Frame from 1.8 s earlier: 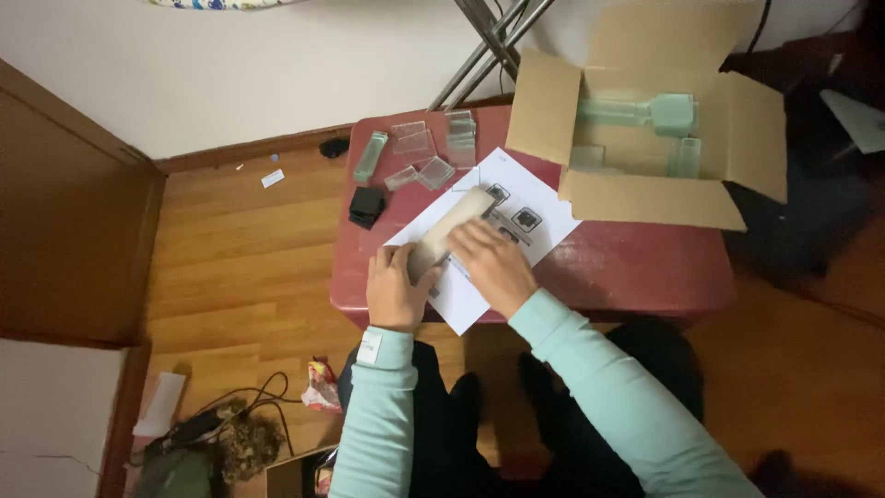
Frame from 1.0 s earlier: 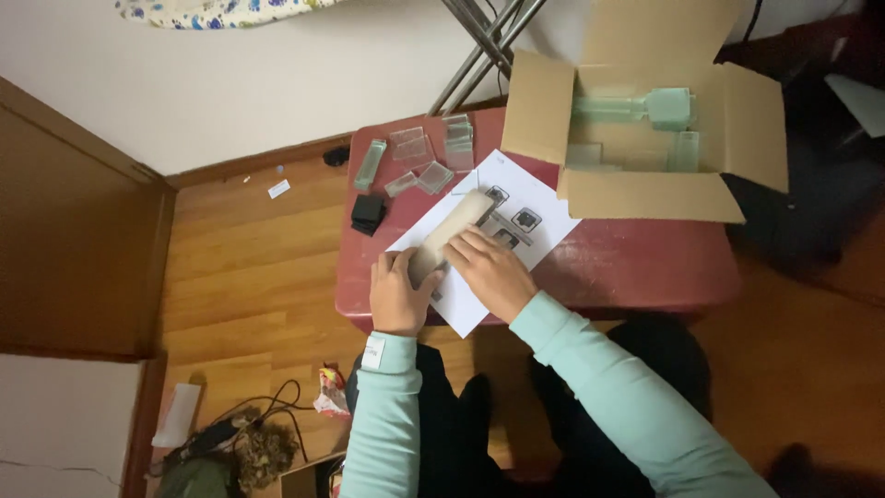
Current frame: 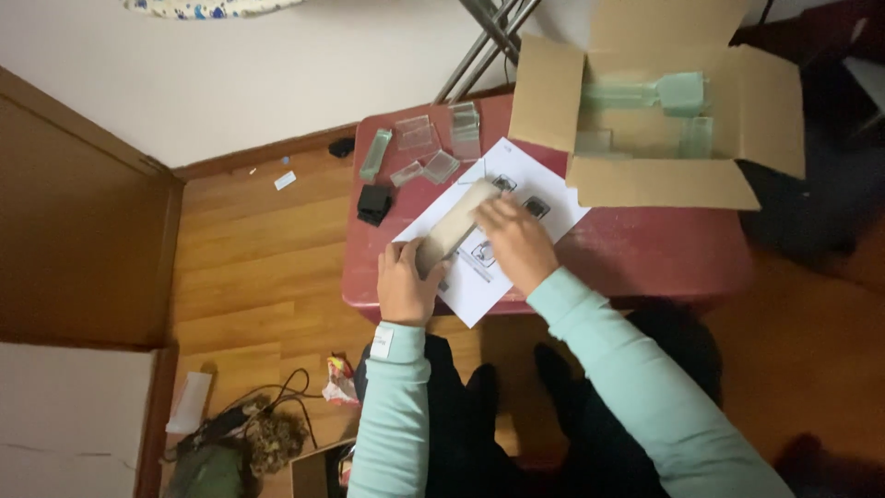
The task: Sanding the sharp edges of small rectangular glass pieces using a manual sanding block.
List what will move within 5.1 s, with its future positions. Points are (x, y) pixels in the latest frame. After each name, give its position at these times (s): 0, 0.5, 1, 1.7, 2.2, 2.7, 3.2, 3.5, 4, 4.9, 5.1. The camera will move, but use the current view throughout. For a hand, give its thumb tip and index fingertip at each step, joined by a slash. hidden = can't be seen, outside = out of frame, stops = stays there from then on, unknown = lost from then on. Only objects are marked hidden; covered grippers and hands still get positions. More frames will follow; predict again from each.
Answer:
small clear rectangular glass piece: (485, 210) (467, 231) (465, 232) (477, 216) (470, 224) (465, 230) (480, 220) (476, 221) (483, 213) (482, 212) (468, 231)
right hand: (488, 224)/(473, 211) (471, 243)/(451, 230) (468, 249)/(453, 239) (477, 228)/(463, 218) (473, 239)/(452, 230) (469, 244)/(452, 233) (479, 232)/(468, 225) (480, 240)/(467, 227) (484, 226)/(470, 216) (487, 227)/(467, 214) (475, 244)/(455, 234)

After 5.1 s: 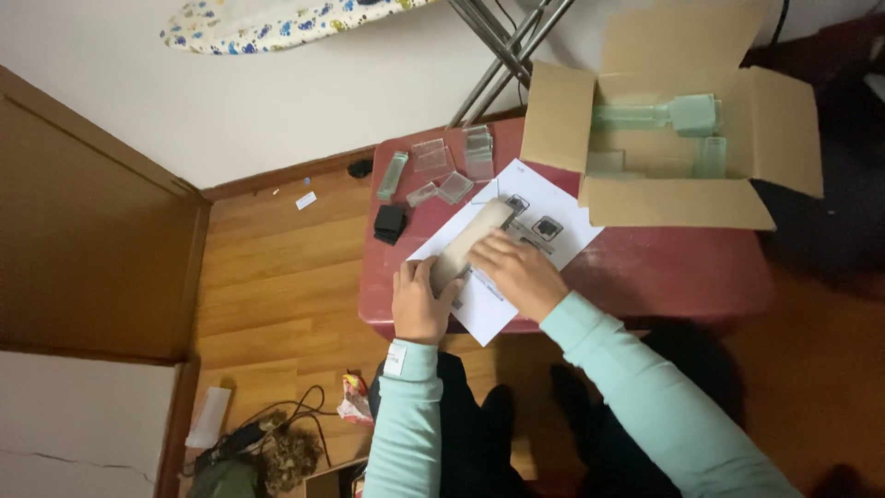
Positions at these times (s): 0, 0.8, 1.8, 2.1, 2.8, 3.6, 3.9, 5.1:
small clear rectangular glass piece: (478, 248) (480, 249) (484, 247) (481, 246) (490, 232) (479, 249) (480, 245) (516, 211)
right hand: (486, 260)/(466, 251) (480, 265)/(466, 254) (483, 263)/(468, 252) (485, 263)/(465, 251) (497, 249)/(476, 236) (489, 261)/(471, 250) (487, 259)/(469, 249) (517, 216)/(510, 204)

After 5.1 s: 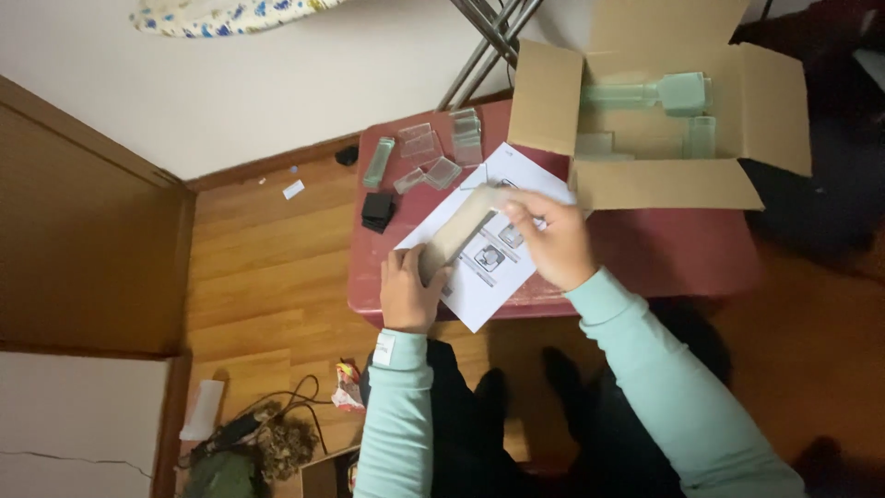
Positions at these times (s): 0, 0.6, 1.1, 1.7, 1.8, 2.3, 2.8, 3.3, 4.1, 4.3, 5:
small clear rectangular glass piece: (506, 202) (540, 195) (527, 209) (497, 231) (489, 234) (463, 239) (452, 247) (467, 230) (463, 235) (452, 243) (453, 246)
right hand: (507, 207)/(501, 195) (548, 205)/(535, 183) (537, 209)/(524, 193) (491, 244)/(497, 221) (482, 235)/(481, 227) (470, 251)/(447, 240) (461, 261)/(438, 250) (483, 237)/(460, 225) (470, 240)/(460, 233) (460, 251)/(441, 243) (461, 257)/(440, 245)

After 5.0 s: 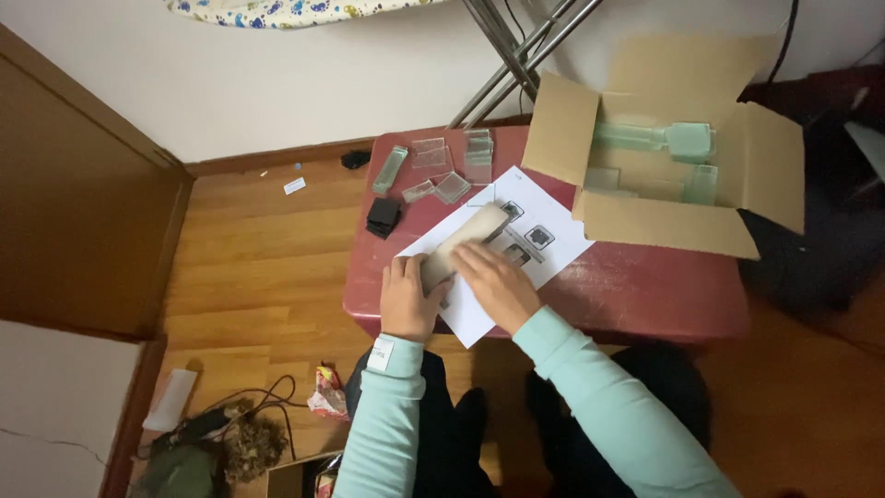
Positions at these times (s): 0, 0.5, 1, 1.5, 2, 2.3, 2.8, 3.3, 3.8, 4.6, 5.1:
small clear rectangular glass piece: (460, 256) (469, 249) (479, 243) (467, 254) (479, 241) (483, 240) (472, 252) (480, 247) (474, 253) (483, 240) (478, 244)
right hand: (468, 267)/(449, 253) (473, 262)/(455, 249) (482, 251)/(465, 241) (472, 265)/(452, 254) (481, 256)/(466, 243) (489, 259)/(474, 240) (482, 266)/(458, 252) (485, 263)/(467, 248) (482, 266)/(462, 252) (486, 255)/(471, 241) (483, 261)/(466, 245)

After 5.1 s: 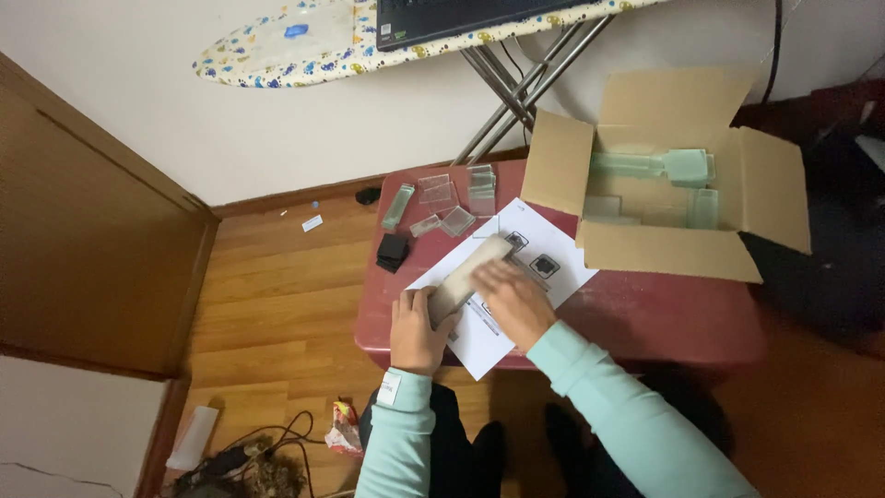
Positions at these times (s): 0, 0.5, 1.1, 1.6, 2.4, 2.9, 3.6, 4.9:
small clear rectangular glass piece: (483, 273) (477, 286) (478, 285) (485, 266) (475, 283) (478, 277) (466, 287) (513, 245)
right hand: (489, 290)/(471, 274) (484, 301)/(461, 288) (485, 298)/(463, 285) (492, 278)/(475, 266) (484, 298)/(462, 284) (488, 292)/(464, 279) (472, 300)/(451, 290) (521, 244)/(515, 231)

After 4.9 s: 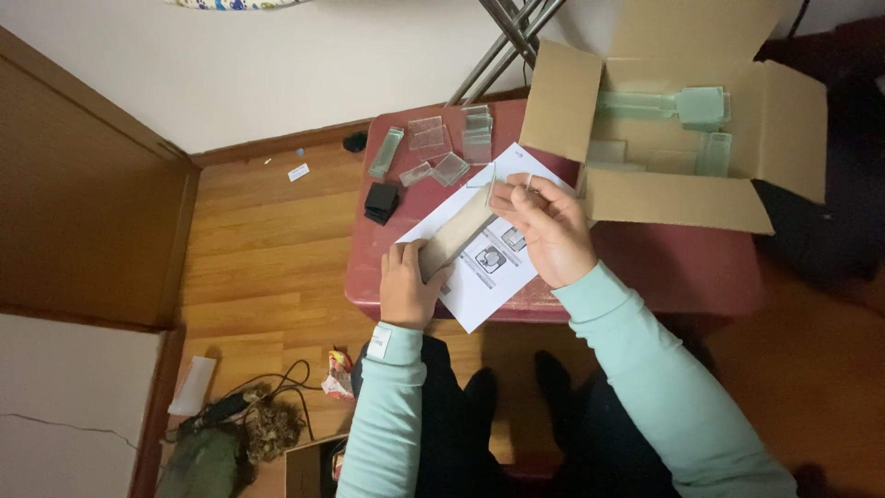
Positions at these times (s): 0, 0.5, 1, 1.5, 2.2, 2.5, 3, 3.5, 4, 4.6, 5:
small clear rectangular glass piece: (509, 194) (499, 209) (473, 229) (474, 231) (475, 220) (476, 218) (464, 235) (483, 219) (478, 220) (475, 224) (483, 217)
right hand: (518, 192)/(512, 179) (485, 219)/(492, 193) (478, 238)/(470, 215) (473, 242)/(463, 232) (481, 234)/(462, 218) (485, 233)/(463, 217) (472, 253)/(450, 236) (487, 234)/(469, 218) (485, 236)/(466, 221) (485, 242)/(463, 225) (489, 233)/(468, 216)

